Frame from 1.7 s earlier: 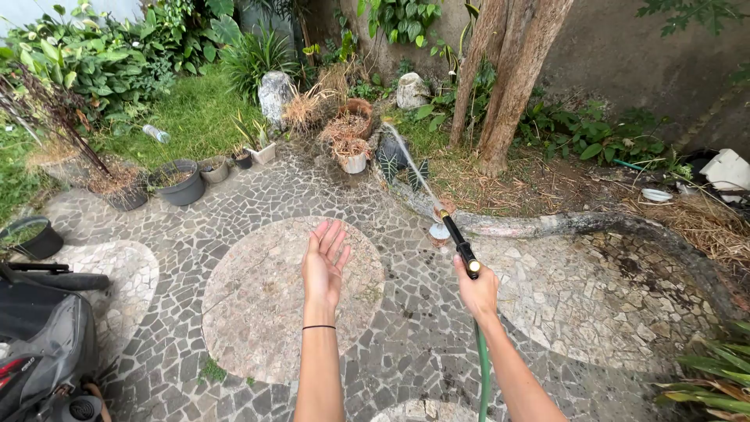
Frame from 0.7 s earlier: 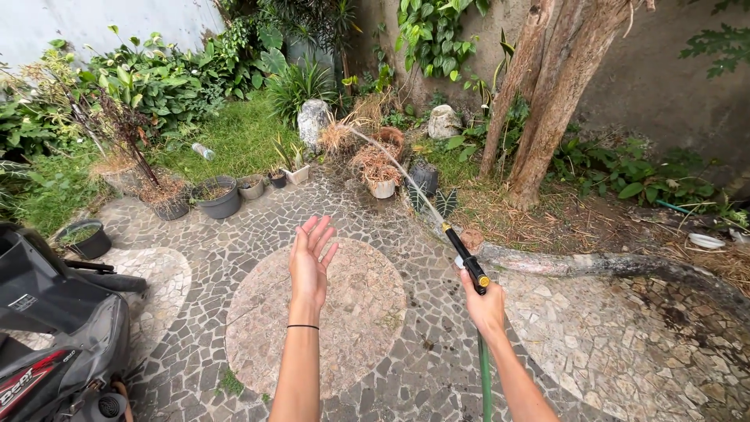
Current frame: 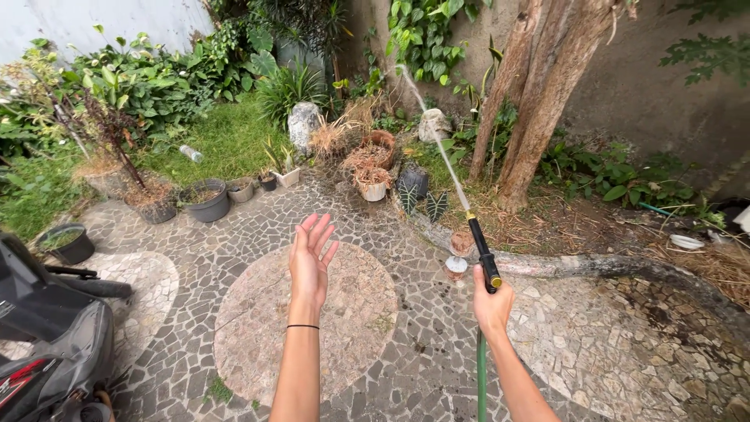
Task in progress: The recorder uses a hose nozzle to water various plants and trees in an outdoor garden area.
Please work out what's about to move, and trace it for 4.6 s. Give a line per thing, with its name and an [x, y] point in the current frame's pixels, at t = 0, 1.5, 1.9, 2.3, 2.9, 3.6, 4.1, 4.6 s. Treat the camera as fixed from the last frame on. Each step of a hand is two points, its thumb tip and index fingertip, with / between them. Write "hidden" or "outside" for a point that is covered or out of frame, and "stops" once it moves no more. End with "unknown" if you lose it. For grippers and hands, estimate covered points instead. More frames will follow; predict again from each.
black and yellow spray nozzle with green hose: [485, 256] [528, 225] [543, 199] [522, 219] [532, 232] [553, 216] [555, 215] [548, 215]
left hand: [296, 227]/[317, 214] [325, 170]/[345, 159] [326, 166]/[346, 155] [330, 169]/[350, 159] [337, 176]/[359, 167] stops
right hand: [476, 266]/[483, 290] [514, 232]/[509, 257] [528, 207]/[521, 229] [513, 228]/[513, 251] [518, 243]/[518, 269] [539, 227]/[532, 242] [541, 225]/[530, 241] [533, 223]/[523, 241]

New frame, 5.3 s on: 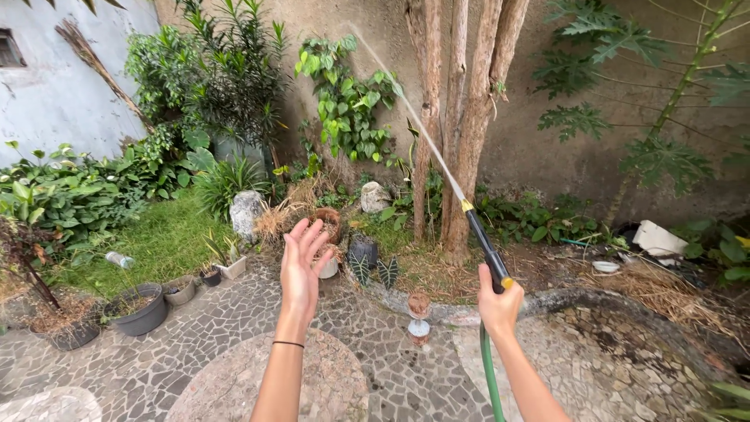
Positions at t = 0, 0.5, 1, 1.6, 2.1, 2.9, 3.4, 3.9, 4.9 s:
black and yellow spray nozzle with green hose: [490, 252] [499, 252] [501, 251] [483, 261] [501, 268] [417, 329] [362, 363] stops
left hand: [285, 234]/[308, 218] [293, 234]/[315, 218] [300, 232]/[319, 215] [313, 240]/[329, 226] [334, 257]/[346, 246] [421, 360]/[413, 339] [362, 399]/[365, 371] [272, 351]/[292, 337] [263, 348]/[284, 329]
right hand: [482, 265]/[483, 288] [490, 266]/[490, 282] [494, 263]/[495, 279] [480, 277]/[484, 291] [488, 283]/[498, 297] [423, 351]/[432, 363] [355, 384]/[363, 396] [351, 375]/[365, 396] [356, 378]/[370, 391]

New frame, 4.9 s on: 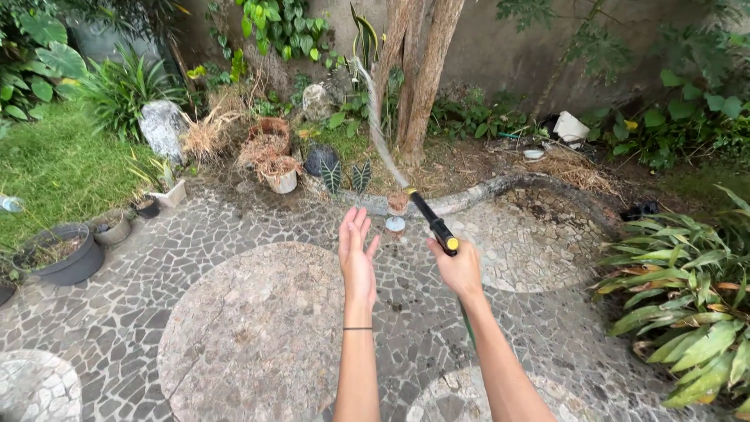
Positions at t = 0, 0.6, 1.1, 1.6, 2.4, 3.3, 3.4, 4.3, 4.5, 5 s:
black and yellow spray nozzle with green hose: [435, 224] [438, 250] [467, 261] [500, 234] [527, 173] [491, 197] [479, 200] [313, 189] [295, 186] [305, 192]
left hand: [348, 224]/[354, 208] [350, 242]/[353, 227] [371, 255]/[371, 240] [411, 244]/[408, 230] [426, 176]/[419, 163] [436, 181]/[432, 170] [426, 185]/[422, 173] [318, 189]/[333, 206] [298, 182]/[314, 198] [311, 191]/[324, 206]
right hand: [432, 239]/[442, 249] [433, 269]/[443, 274] [465, 279]/[475, 288] [494, 252]/[502, 262] [516, 187]/[520, 203] [485, 210]/[491, 226] [475, 213]/[480, 230] [368, 239]/[380, 202] [377, 240]/[381, 214] [366, 226]/[370, 205]

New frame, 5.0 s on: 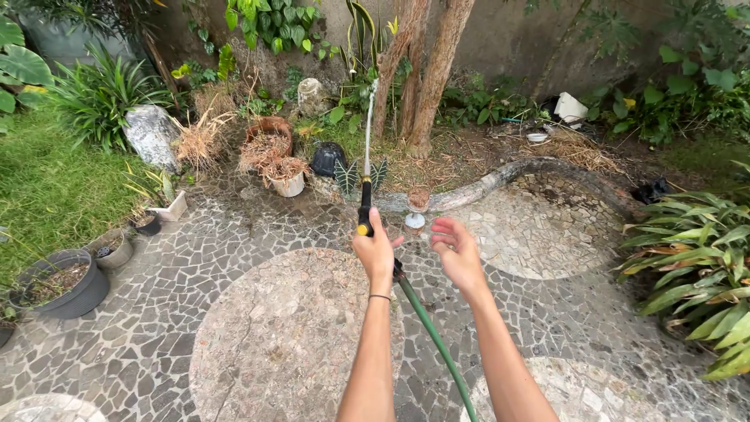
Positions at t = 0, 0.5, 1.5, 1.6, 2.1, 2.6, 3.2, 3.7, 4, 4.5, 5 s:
black and yellow spray nozzle with green hose: [364, 211] [342, 230] [381, 234] [375, 231] [360, 250] [381, 255] [402, 254] [458, 264] [484, 271] [470, 280] [510, 248]
left hand: [372, 210]/[385, 225] [348, 229]/[364, 243] [392, 238]/[403, 246] [386, 239]/[398, 249] [367, 247]/[385, 258] [394, 252]/[401, 251] [416, 253]/[423, 259] [472, 260]/[483, 269] [497, 269]/[508, 279] [481, 275]/[493, 282] [526, 253]/[528, 259]
right hand: [436, 245]/[436, 220] [442, 238]/[444, 216] [452, 249]/[447, 230] [458, 249]/[454, 230] [462, 253]/[457, 236] [493, 253]/[486, 237] [499, 250]/[496, 230] [539, 264]/[535, 247] [571, 274]/[567, 257] stops

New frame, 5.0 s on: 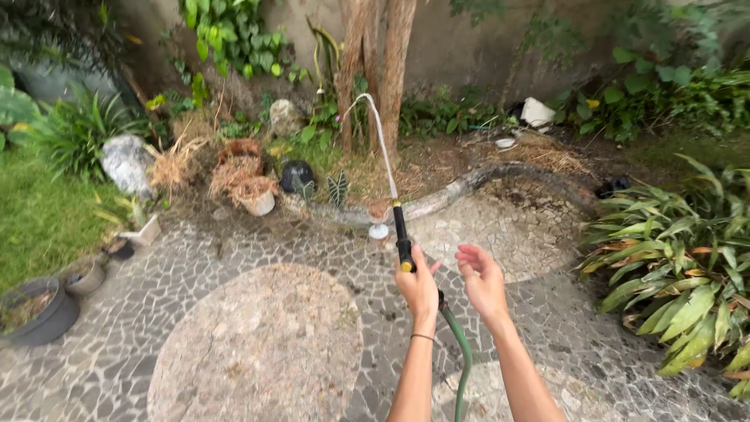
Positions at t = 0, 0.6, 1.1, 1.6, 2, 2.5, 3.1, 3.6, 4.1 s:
black and yellow spray nozzle with green hose: [403, 243] [394, 254] [408, 262] [481, 226] [525, 234] [537, 234] [543, 217] [539, 199] [533, 195]
left hand: [415, 247]/[423, 252] [405, 254]/[413, 258] [418, 262]/[426, 273] [501, 246]/[469, 235] [511, 204]/[520, 223] [515, 194]/[518, 202] [512, 181]/[520, 189] [519, 165]/[526, 174] [510, 167]/[519, 179]
right hand: [463, 263]/[461, 248] [470, 267]/[469, 253] [435, 311]/[433, 273] [479, 255]/[484, 259] [529, 248]/[529, 259] [553, 243]/[555, 255] [556, 223]/[554, 232] [542, 208]/[542, 219] [535, 201]/[533, 212]

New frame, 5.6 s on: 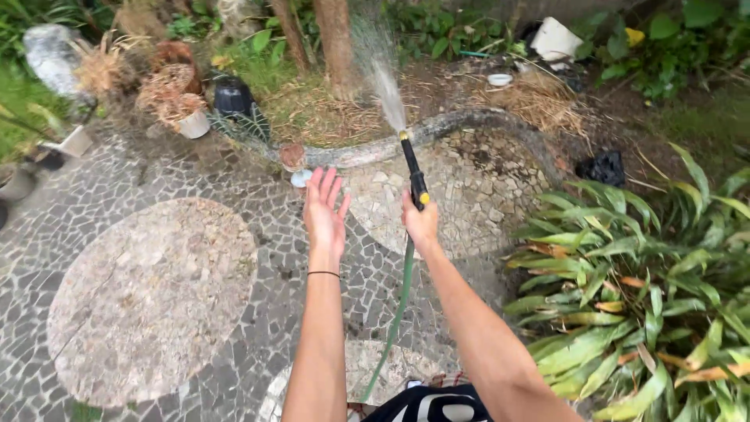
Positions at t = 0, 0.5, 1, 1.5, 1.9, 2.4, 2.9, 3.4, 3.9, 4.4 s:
black and yellow spray nozzle with green hose: [415, 175] [410, 142] [401, 111] [419, 101] [414, 97] [411, 100] [396, 112] [399, 118] [409, 105] [416, 107]
left hand: [306, 181]/[320, 167] [298, 162]/[317, 152] [284, 123]/[305, 114] [272, 114]/[288, 106] [274, 103]/[287, 96] [280, 100]/[293, 94] [369, 65]/[382, 77] [381, 72]/[385, 80] [361, 68]/[364, 96] [267, 70]/[267, 66]
right hand: [403, 192]/[405, 206] [397, 164]/[398, 178] [388, 129]/[392, 150] [405, 122]/[408, 137] [398, 119]/[402, 131] [397, 120]/[400, 135] [381, 132]/[386, 149] [385, 135]/[392, 153] [397, 128]/[399, 142] [405, 128]/[408, 140]

